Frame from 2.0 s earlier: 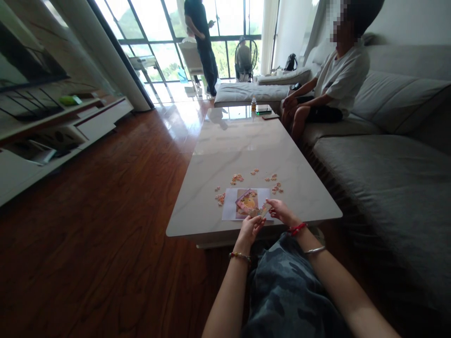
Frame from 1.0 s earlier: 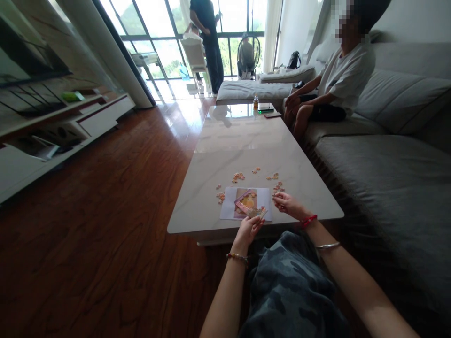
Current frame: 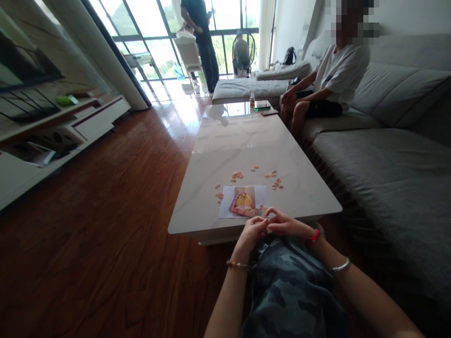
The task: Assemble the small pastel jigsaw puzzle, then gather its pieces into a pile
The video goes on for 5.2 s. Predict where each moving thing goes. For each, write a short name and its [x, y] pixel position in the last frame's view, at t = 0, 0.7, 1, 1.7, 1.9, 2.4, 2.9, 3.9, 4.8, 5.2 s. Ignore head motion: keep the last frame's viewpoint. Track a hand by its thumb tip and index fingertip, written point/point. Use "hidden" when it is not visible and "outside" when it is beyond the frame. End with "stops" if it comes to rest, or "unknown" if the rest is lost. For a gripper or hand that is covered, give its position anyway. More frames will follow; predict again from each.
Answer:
joined pastel jigsaw section: [246, 207] [247, 206] [247, 205] [245, 208] [246, 208] [247, 205] [246, 205] [249, 200] [250, 195] [249, 191]
left hand: [268, 220]/[266, 224] [260, 211]/[261, 215] [273, 207]/[276, 205] [258, 214]/[257, 216] [262, 217]/[259, 216] [259, 213]/[256, 211] [263, 216]/[258, 211] [261, 207]/[260, 207] [259, 203]/[257, 205] [261, 203]/[260, 205]
right hand: [268, 227]/[267, 219] [287, 215]/[285, 215] [274, 208]/[270, 211] [261, 215]/[264, 210] [260, 216]/[261, 213] [262, 205]/[265, 206] [259, 210]/[262, 213] [262, 204]/[262, 210] [267, 209]/[269, 214] [267, 205]/[265, 209]

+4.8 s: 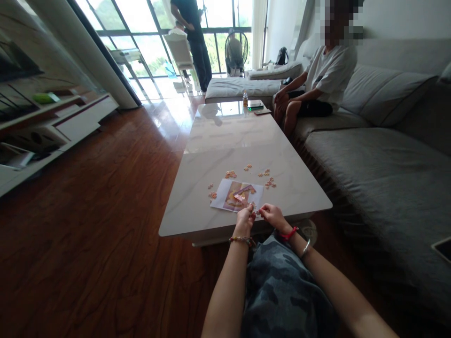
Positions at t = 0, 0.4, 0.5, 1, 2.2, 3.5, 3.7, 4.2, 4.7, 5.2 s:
handful of loose jigsaw pieces: [261, 212] [261, 214] [259, 214] [269, 213] hidden hidden hidden hidden hidden [280, 209]
left hand: [252, 203]/[250, 205] [254, 203]/[253, 204] [254, 204]/[254, 205] [249, 205]/[248, 208] [261, 215]/[255, 210] [259, 214]/[254, 213] [261, 212]/[257, 212] [261, 210]/[259, 210] [264, 206]/[262, 207] [245, 216]/[245, 219]
right hand: [259, 209]/[262, 214] [260, 205]/[258, 208] [257, 208]/[256, 210] [265, 207]/[263, 206] [259, 211]/[260, 214] [259, 210]/[260, 214] [261, 207]/[262, 211] [263, 205]/[263, 209] [266, 204]/[266, 207] [281, 203]/[280, 201]

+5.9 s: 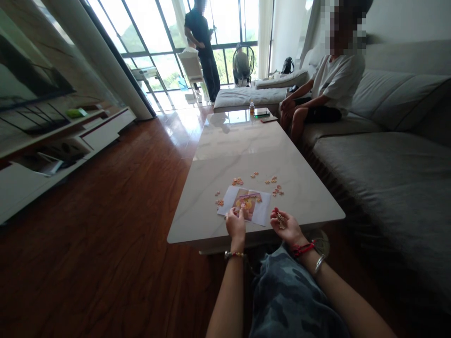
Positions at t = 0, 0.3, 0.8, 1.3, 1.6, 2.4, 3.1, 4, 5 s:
joined pastel jigsaw section: [248, 200] [251, 198] [255, 201] [256, 197] [256, 198] [249, 195] [248, 204] [246, 210] [246, 213]
handful of loose jigsaw pieces: [280, 221] [277, 212] [274, 203] [268, 196] [268, 194] [265, 190] [261, 197] hidden hidden
left hand: [245, 208]/[240, 207] [257, 201]/[251, 192] [259, 195]/[259, 194] [262, 188]/[263, 189] [260, 187]/[259, 188] [254, 187]/[253, 188] [255, 202]/[249, 198] [253, 215]/[249, 209] [248, 215]/[244, 216]
right hand: [278, 213]/[278, 211] [278, 206]/[277, 202] [269, 196]/[268, 196] [264, 187]/[264, 189] [265, 187]/[267, 189] [260, 184]/[262, 185] [257, 192]/[258, 194] [249, 210]/[251, 212] [252, 210]/[250, 211]

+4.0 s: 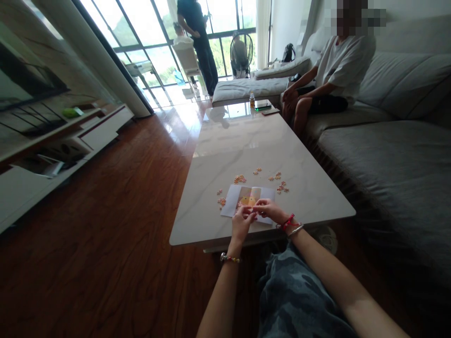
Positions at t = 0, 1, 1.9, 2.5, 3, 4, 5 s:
joined pastel jigsaw section: [250, 209] [250, 212] [251, 211] [252, 215] [253, 209] [258, 206] [260, 209]
left hand: [258, 213]/[252, 208] [253, 215]/[248, 215] [256, 217]/[247, 210] [255, 218]/[251, 218] [252, 211]/[251, 212] [256, 207]/[255, 207] [266, 210]/[263, 207]
right hand: [253, 209]/[255, 211] [256, 208]/[254, 210] [257, 211]/[256, 213] [257, 210]/[258, 214] [257, 205]/[257, 208] [260, 201]/[261, 204] [264, 202]/[265, 207]

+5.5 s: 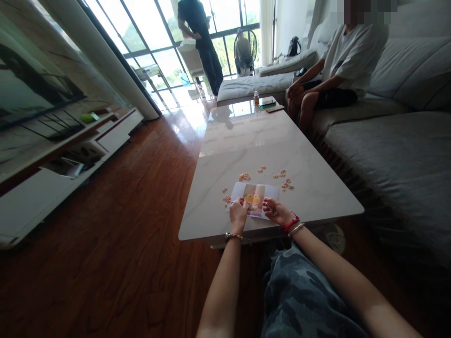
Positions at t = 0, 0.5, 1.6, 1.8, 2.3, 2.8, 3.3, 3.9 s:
joined pastel jigsaw section: [242, 202] [249, 206] [256, 209] [259, 208] [256, 209] [260, 205] [254, 210] [258, 209]
left hand: [248, 201]/[245, 200] [245, 204]/[245, 204] [261, 212]/[261, 216] [262, 211]/[261, 214] [259, 216]/[259, 212] [265, 208]/[260, 208] [259, 216]/[254, 211] [265, 210]/[260, 209]
right hand: [264, 201]/[266, 202] [258, 206]/[258, 208] [259, 208]/[260, 211] [261, 207]/[264, 209] [259, 210]/[258, 212] [263, 204]/[265, 206] [265, 205]/[264, 209] [264, 208]/[265, 210]

